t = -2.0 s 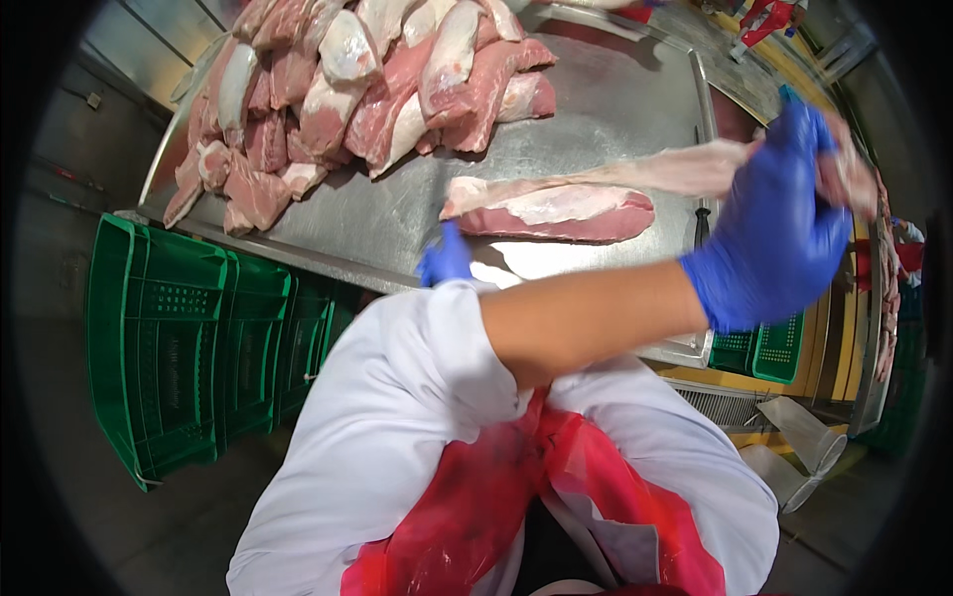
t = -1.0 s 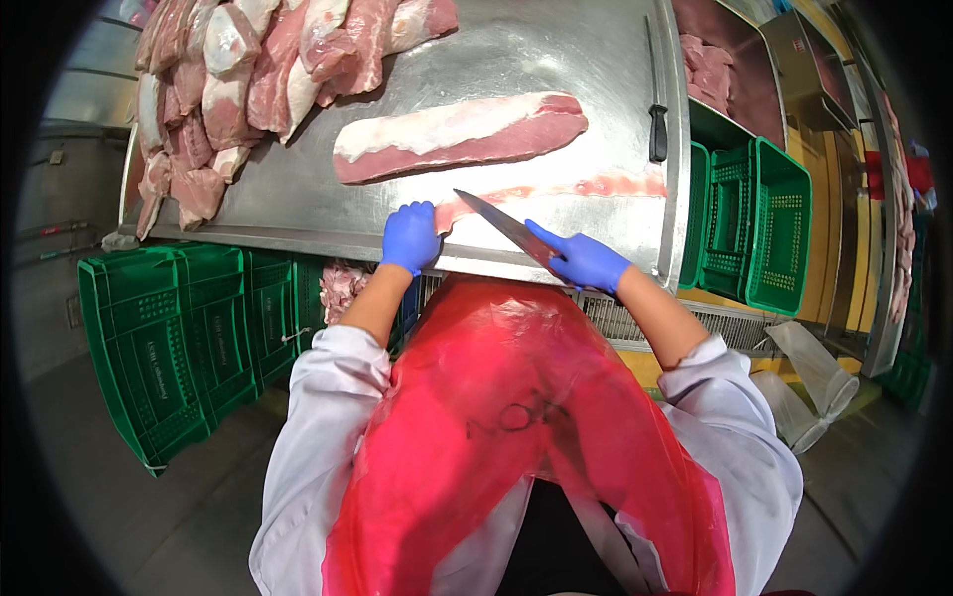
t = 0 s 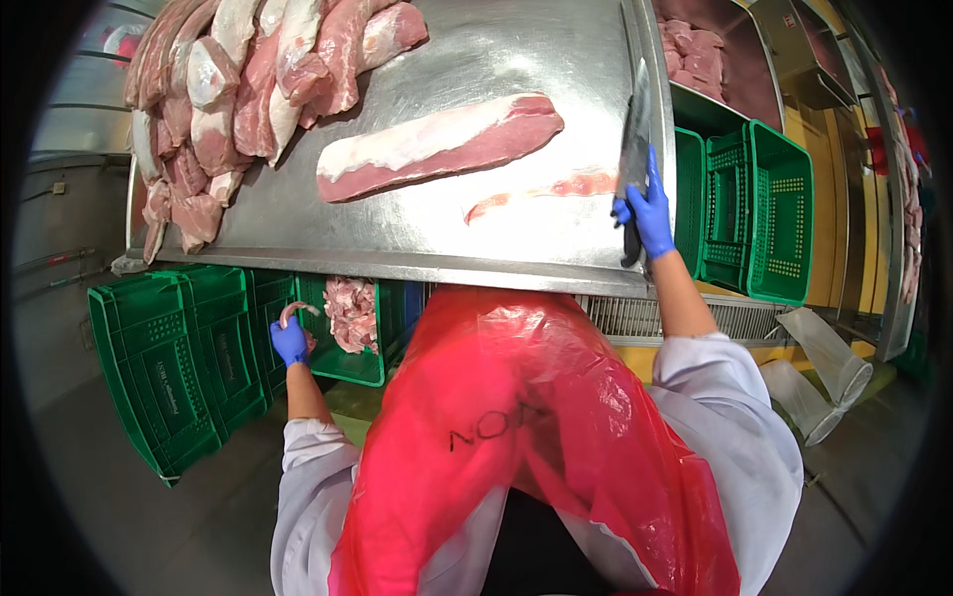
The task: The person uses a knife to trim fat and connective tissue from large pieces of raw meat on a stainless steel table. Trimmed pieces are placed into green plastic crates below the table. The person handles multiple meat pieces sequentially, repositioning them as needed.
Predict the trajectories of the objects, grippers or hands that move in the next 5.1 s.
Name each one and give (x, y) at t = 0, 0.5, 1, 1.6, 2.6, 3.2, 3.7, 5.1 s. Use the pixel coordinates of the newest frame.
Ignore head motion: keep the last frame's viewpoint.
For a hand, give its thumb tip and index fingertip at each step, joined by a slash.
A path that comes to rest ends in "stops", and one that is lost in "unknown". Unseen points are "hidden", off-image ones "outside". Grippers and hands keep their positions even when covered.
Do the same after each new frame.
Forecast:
large black-handled knife: (634, 161) (480, 139) (722, 175) (704, 162) (544, 115) (508, 187) (481, 157) (413, 146)
long pork loin: (441, 148) (441, 148) (441, 148) (443, 141) (441, 153) (457, 152) (459, 141) (431, 148)
long pale fat strip: (548, 191) (534, 191) (655, 193) (680, 207) (677, 191) (677, 191) (677, 191) hidden
long pink fat strip: hidden hidden hidden hidden hidden (524, 95) (511, 85) (494, 116)
left hand: (294, 316)/(289, 321) (319, 340)/(299, 334) (364, 242)/(351, 223) (532, 107)/(526, 102) (543, 104)/(531, 101) (537, 90)/(523, 89) (542, 75)/(525, 81) (551, 77)/(543, 79)
right hand: (627, 189)/(646, 151) (478, 163)/(487, 118) (733, 133)/(731, 77) (696, 174)/(721, 143) (539, 138)/(553, 108) (509, 186)/(516, 149) (484, 165)/(494, 121) (404, 181)/(425, 144)

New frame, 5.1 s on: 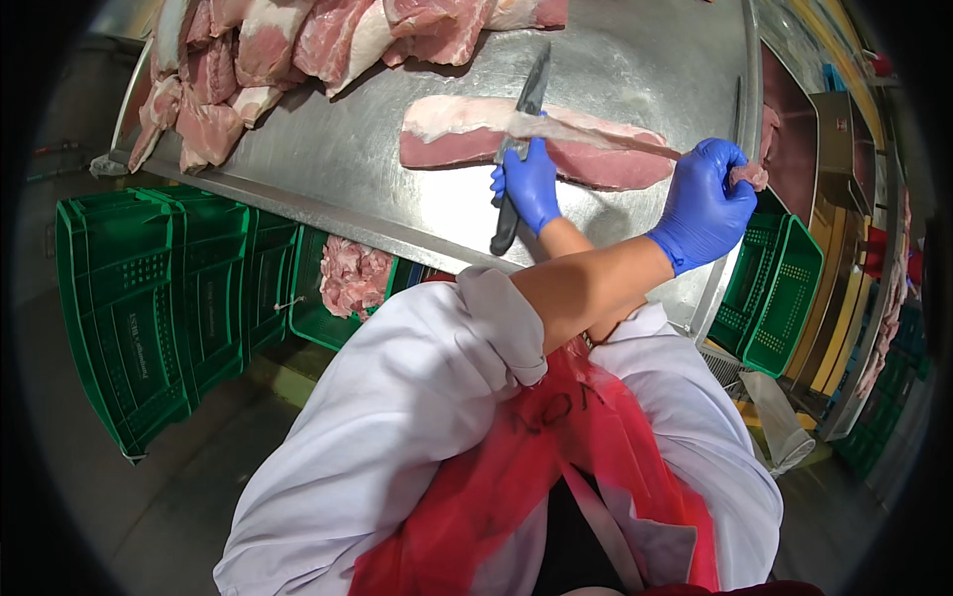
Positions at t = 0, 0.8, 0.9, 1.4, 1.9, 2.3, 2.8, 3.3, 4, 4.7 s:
large black-handled knife: (523, 137) (451, 190) (446, 170) (425, 173) (352, 193) (598, 310) (531, 222) (552, 242) (582, 242) (623, 164)
long pink fat strip: (618, 142) (610, 129) (610, 120) (619, 117) (724, 171) (606, 234) (667, 258) (681, 271) (773, 314) (773, 314)
small fat scrap: hidden hidden hidden hidden hidden hidden hidden (511, 228) (356, 148) hidden
left hand: (743, 173)/(740, 173) (789, 154)/(782, 149) (800, 169)/(793, 160) (858, 182)/(853, 176) unknown
right hand: (504, 172)/(532, 138) (447, 209)/(473, 160) (442, 194)/(470, 146) (418, 187)/(433, 159) (400, 230)/(398, 194) (623, 338)/(607, 293) (569, 263)/(545, 219) (586, 267)/(556, 225) (609, 277)/(602, 229) (615, 189)/(639, 152)

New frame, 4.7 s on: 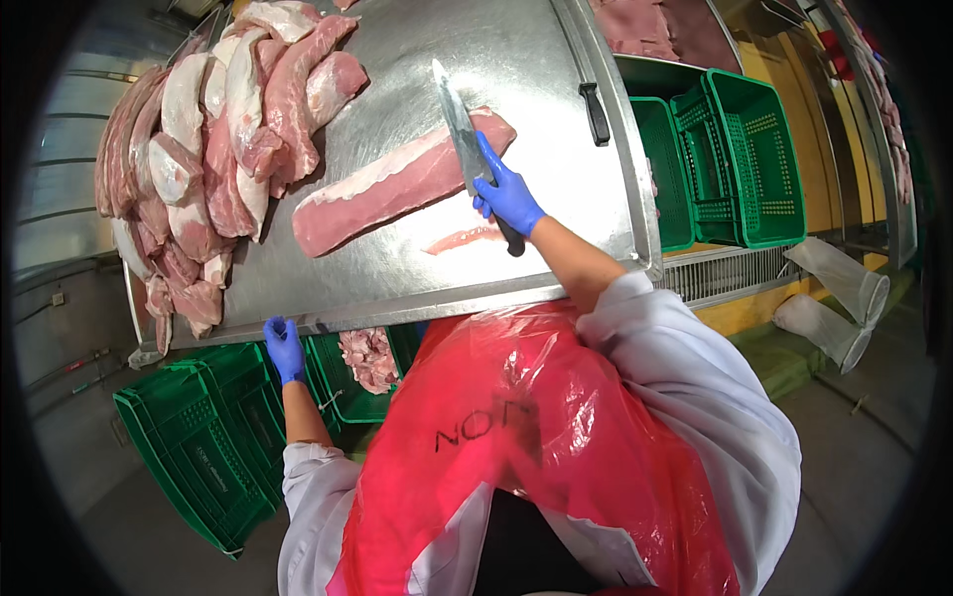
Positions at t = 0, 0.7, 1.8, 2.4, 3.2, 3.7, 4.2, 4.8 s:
large black-handled knife: (474, 156) (738, 231) (664, 176) (584, 155) (491, 135) (492, 148) (476, 134) (491, 161)
long pork loin: (402, 180) (402, 180) (442, 203) (451, 204) (440, 205) (439, 204) (431, 216) (430, 216)
long pink fat strip: (484, 232) (599, 219) hidden hidden hidden hidden hidden hidden
left hand: (291, 321)/(279, 315) (534, 212)/(527, 195) (444, 157)/(432, 153) (471, 127)/(474, 121) (478, 117)/(472, 112) (464, 111)/(455, 109) (436, 132)/(429, 129) (450, 115)/(444, 118)
right hand: (479, 182)/(483, 136) (725, 247)/(755, 214) (653, 215)/(680, 173) (581, 185)/(595, 141) (493, 146)/(489, 117) (495, 152)/(495, 121) (479, 143)/(481, 110) (489, 159)/(479, 124)

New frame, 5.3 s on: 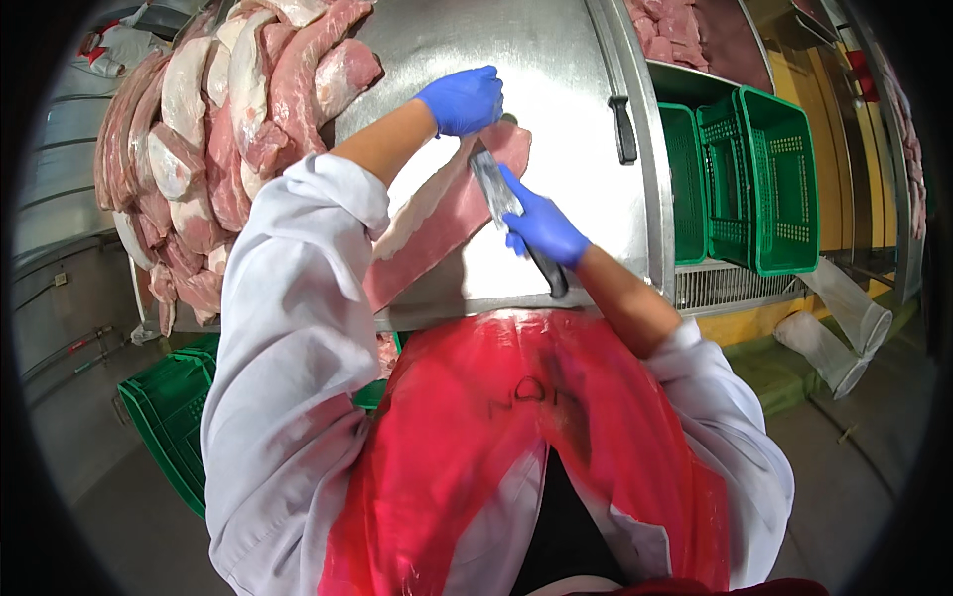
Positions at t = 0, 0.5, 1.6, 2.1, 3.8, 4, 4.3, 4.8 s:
large black-handled knife: (503, 203) (476, 201) (436, 238) (431, 289) (358, 328) (402, 340) (597, 329) (573, 300)
narrow fat strip: (439, 179) (437, 180) (426, 190) (410, 210) hidden (269, 159) (568, 207) (559, 205)
left hand: (485, 118)/(476, 115) (492, 113)/(484, 110) (464, 105)/(456, 100) (428, 116)/(426, 106) unknown
right hand: (505, 213)/(501, 169) (474, 207)/(482, 161) (436, 262)/(451, 209) (428, 297)/(440, 244) (362, 334)/(338, 297) (424, 356)/(391, 319) (606, 354)/(598, 301) (607, 318)/(577, 279)

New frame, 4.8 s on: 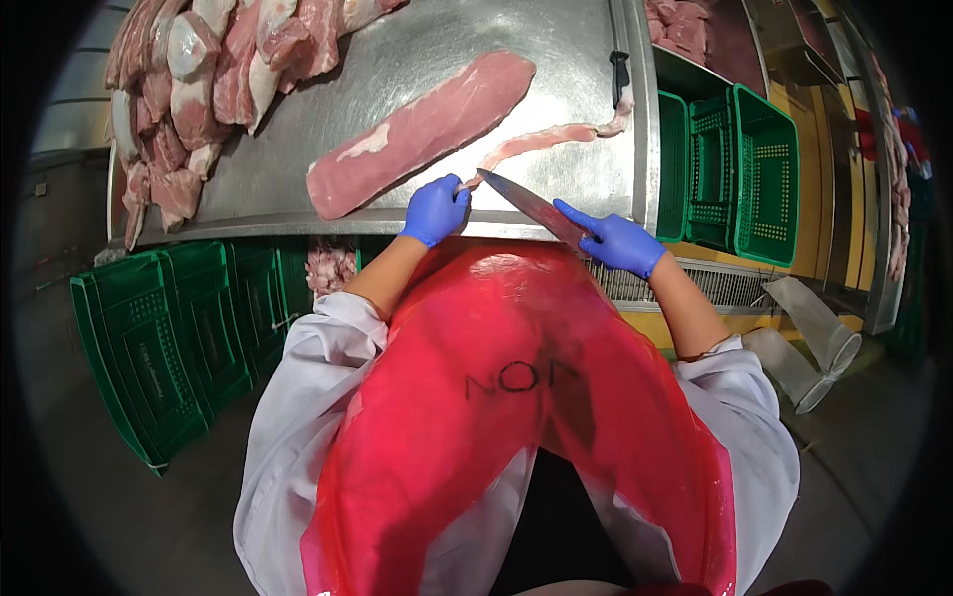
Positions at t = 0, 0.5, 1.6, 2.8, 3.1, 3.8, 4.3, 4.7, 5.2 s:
large black-handled knife: (554, 221) (520, 186) (677, 72) (502, 86) (493, 93) (476, 140) (453, 127) (434, 133) (416, 141)
long pork loin: (421, 134) (421, 134) (429, 127) (440, 139) (437, 136) (427, 133) (414, 140) stops
narrow fat strip: (551, 136) (570, 132) (629, 98) hidden hidden hidden hidden hidden hidden
thin membrane trimming: hidden hidden hidden hidden hidden (456, 77) (461, 64) (437, 57) (356, 1)
left hand: (467, 192)/(457, 196) (465, 171)/(460, 172) (374, 129)/(361, 112) (467, 81)/(461, 87) (464, 78)/(460, 81) (464, 56)/(457, 63) (483, 37)/(480, 45) (462, 8)/(462, 17) outside
right hand: (587, 243)/(561, 201) (551, 197)/(513, 172) (679, 64)/(684, 35) (503, 91)/(507, 58) (493, 94)/(497, 69) (477, 148)/(482, 112) (450, 127)/(460, 95) (432, 139)/(444, 104) (418, 152)/(421, 110)

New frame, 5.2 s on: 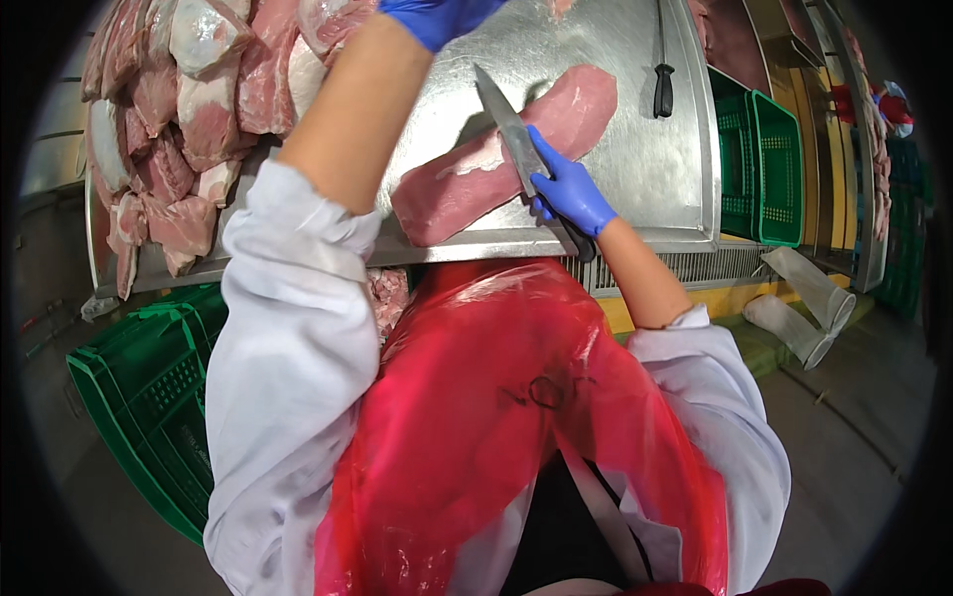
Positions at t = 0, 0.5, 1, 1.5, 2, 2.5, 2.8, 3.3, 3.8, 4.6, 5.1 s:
large black-handled knife: (529, 161) (530, 183) (536, 272) (579, 207) (500, 202) (506, 190) (479, 223) (523, 194) (530, 150) (456, 181) (554, 286)
long pork loin: (503, 155) (503, 155) (503, 155) (503, 155) (503, 155) (503, 155) (503, 155) (503, 155) (505, 160) (519, 112) (519, 118)
thin membrane trimming: (561, 7) (285, 251) hidden hidden hidden hidden hidden hidden hidden hidden hidden
short fatty meat trimming: (479, 155) (479, 155) (479, 155) (478, 153) (476, 151) (446, 139) (448, 146) (308, 198) hidden hidden hidden
left hand: outside (261, 239)/(267, 236) (301, 278)/(292, 273) (490, 137)/(464, 136) (474, 135)/(459, 137) (446, 118)/(436, 123) (441, 117)/(430, 122) (305, 211)/(294, 230) (402, 181)/(400, 181) (434, 183)/(432, 187) (430, 187)/(421, 186)
right hand: (535, 174)/(529, 127) (535, 199)/(535, 154) (544, 294)/(543, 241) (577, 225)/(594, 178) (503, 213)/(513, 166) (509, 207)/(517, 159) (487, 244)/(490, 192) (524, 207)/(532, 156) (524, 163)/(545, 118) (458, 196)/(462, 148) (571, 310)/(554, 253)

